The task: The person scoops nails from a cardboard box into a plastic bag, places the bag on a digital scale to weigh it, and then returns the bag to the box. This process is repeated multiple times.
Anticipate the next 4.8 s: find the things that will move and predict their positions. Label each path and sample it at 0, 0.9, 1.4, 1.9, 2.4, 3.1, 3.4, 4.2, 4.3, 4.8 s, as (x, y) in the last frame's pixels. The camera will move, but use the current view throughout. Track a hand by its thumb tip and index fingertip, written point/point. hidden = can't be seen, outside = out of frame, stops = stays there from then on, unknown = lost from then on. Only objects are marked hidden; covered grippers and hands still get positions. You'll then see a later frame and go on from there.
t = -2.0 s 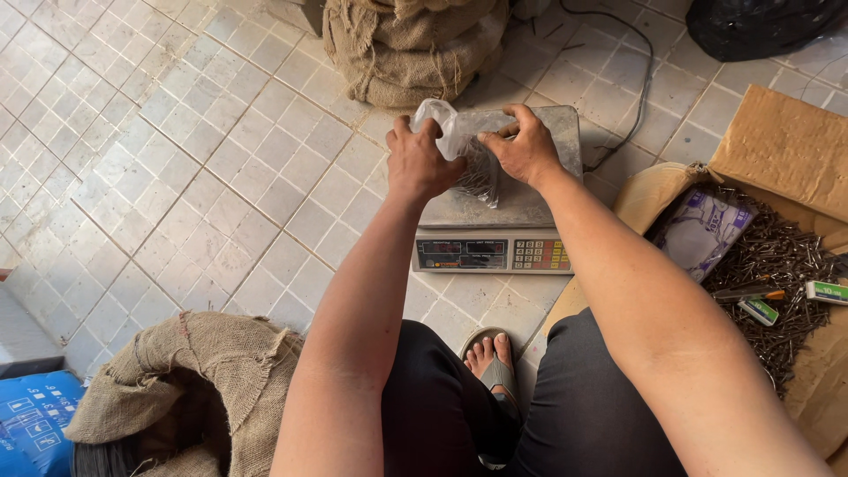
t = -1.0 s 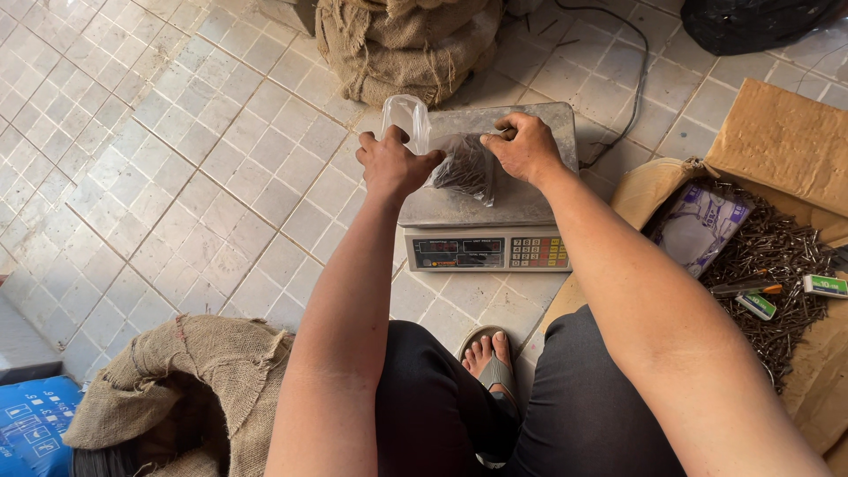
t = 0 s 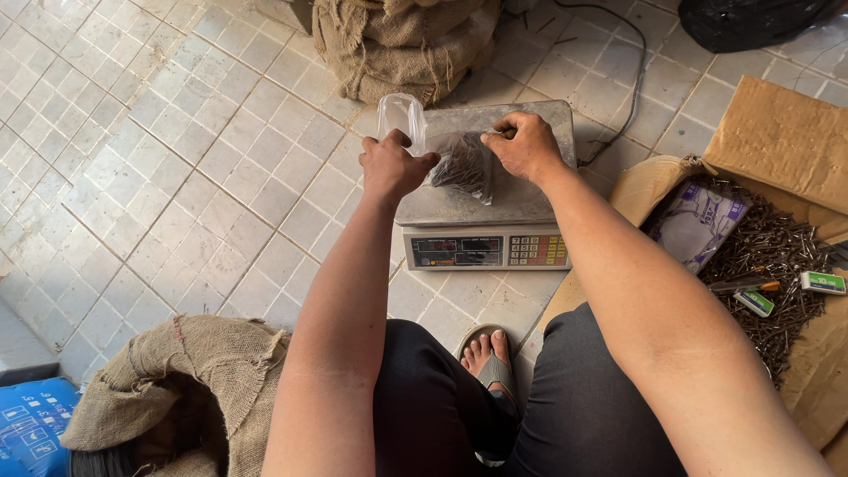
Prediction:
clear plastic bag of nails: (456, 159) (495, 148) (651, 166) (793, 320) (706, 327) (656, 323) (652, 319) (700, 316) (700, 314) (711, 308)
left hand: (435, 158)/(407, 145) (488, 92)/(490, 81) (665, 87)/(686, 79) (829, 260)/(838, 261) (732, 273)/(734, 262) (651, 318)/(646, 291) (632, 304)/(634, 293) (691, 271)/(689, 272) (692, 270)/(692, 271) (704, 277)/(702, 278)
right hand: (483, 137)/(495, 129) (490, 98)/(503, 117) (698, 119)/(693, 134) outside (743, 318)/(736, 328) (679, 317)/(684, 325) (678, 311)/(677, 320) (747, 306)/(737, 294) (739, 304)/(728, 295) (821, 324)/(816, 316)

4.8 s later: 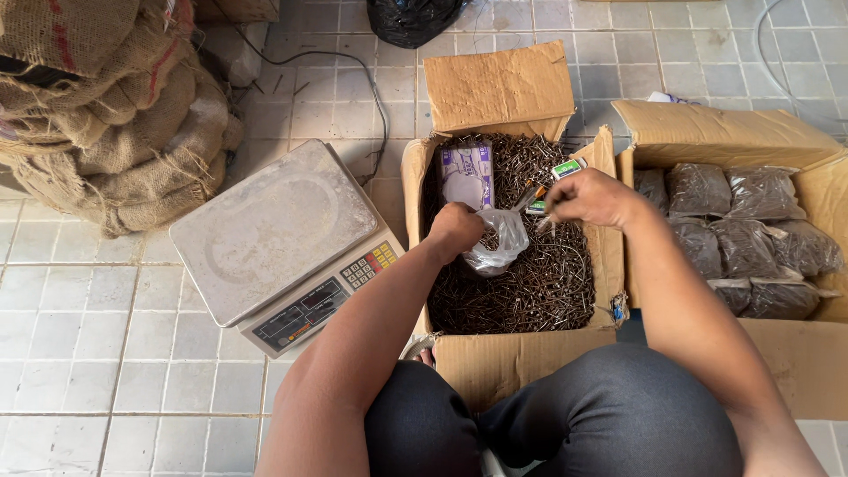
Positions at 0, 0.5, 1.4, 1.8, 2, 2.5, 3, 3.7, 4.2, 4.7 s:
clear plastic bag of nails: (497, 242) (494, 254) (491, 269) (492, 260) (493, 257) (495, 258) (498, 250) (501, 242) (514, 209) (512, 175)
left hand: (476, 223)/(480, 223) (480, 216)/(480, 220) (507, 248)/(496, 249) (482, 214)/(480, 222) (483, 213)/(482, 221) (480, 212)/(481, 221) (480, 215)/(471, 224) (498, 189)/(494, 207) (502, 142)/(513, 159) (498, 88)/(517, 84)
right hand: (548, 214)/(545, 209) (510, 237)/(496, 239) (490, 262)/(495, 260) (497, 250)/(491, 247) (499, 237)/(493, 237) (508, 235)/(498, 233) (546, 220)/(546, 219) (524, 236)/(525, 238) (534, 187)/(541, 194) (543, 136)/(541, 137)

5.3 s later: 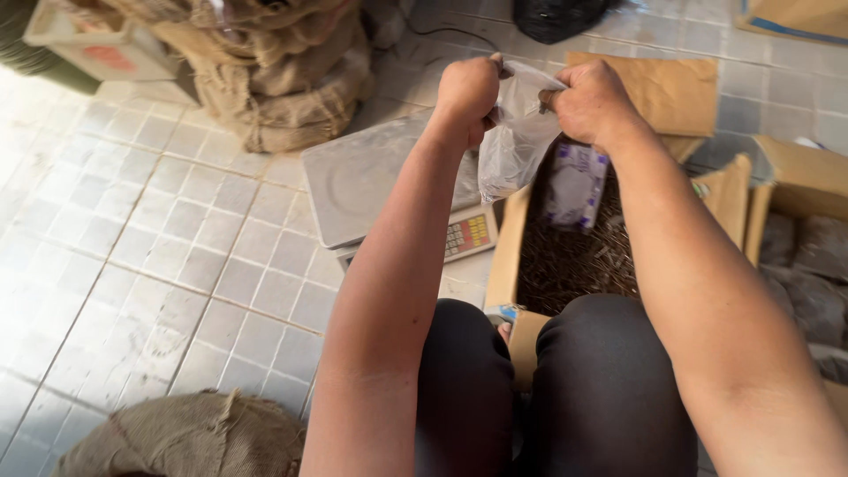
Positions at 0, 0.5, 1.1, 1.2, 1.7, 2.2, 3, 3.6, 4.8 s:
clear plastic bag of nails: (515, 135) (392, 151) (383, 169) (380, 169) (370, 168) (367, 159) (367, 158) (358, 163) (355, 168)
left hand: (497, 57)/(514, 73) (354, 94)/(367, 101) (368, 137)/(350, 129) (363, 149)/(348, 138) (336, 137)/(306, 134) (307, 114)/(292, 129) (323, 130)/(290, 131) (313, 134)/(280, 136) (313, 135)/(289, 135)
right hand: (536, 99)/(534, 101) (402, 113)/(409, 124) (388, 143)/(392, 147) (376, 141)/(385, 140) (372, 141)/(392, 133) (389, 141)/(401, 141) (396, 144)/(406, 142) (381, 157)/(387, 145) (379, 167)/(382, 143)

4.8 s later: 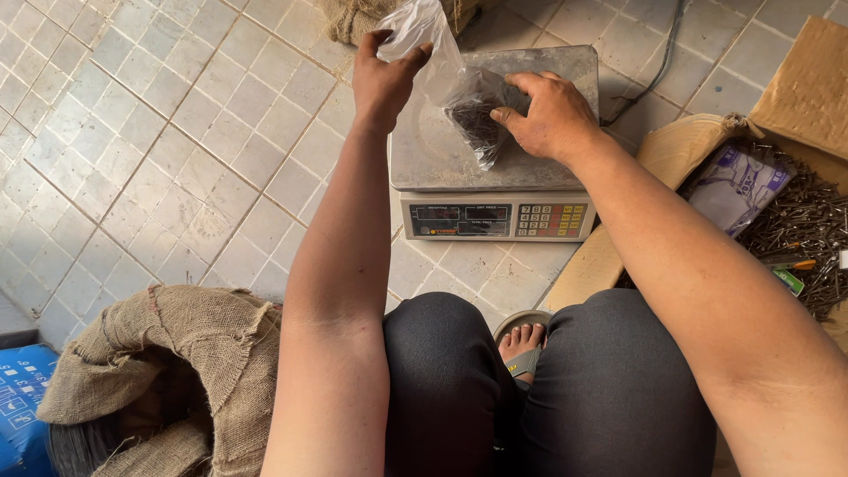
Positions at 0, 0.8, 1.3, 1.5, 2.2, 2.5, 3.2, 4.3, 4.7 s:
clear plastic bag of nails: (464, 103) (556, 89) (786, 176) outside (790, 329) (750, 313) (783, 331) (770, 316) (764, 315)
left hand: (428, 45)/(395, 35) (577, 72)/(554, 64) (844, 127)/(824, 107) outside (821, 289)/(785, 275) (752, 289)/(769, 288) (769, 312)/(818, 301) (759, 285)/(793, 283) (756, 283)/(790, 285)
right hand: (495, 113)/(508, 80) (598, 76)/outside outside outside outside/(840, 359) (814, 349)/(796, 317) (767, 337)/(768, 333) (794, 356)/(792, 343) (733, 343)/(742, 329)

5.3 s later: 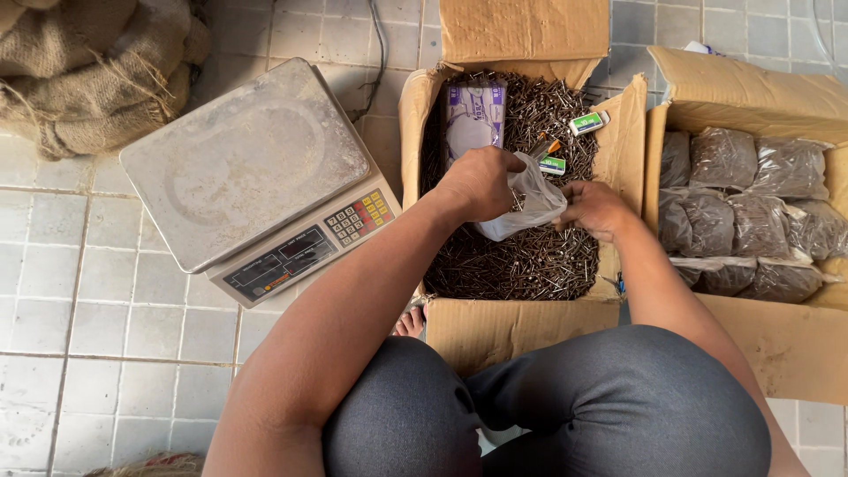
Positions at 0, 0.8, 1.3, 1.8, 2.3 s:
right hand: (554, 220)/(553, 200) (597, 170)/(607, 142) (572, 174)/(582, 145) (555, 178)/(562, 153) (554, 172)/(560, 147)

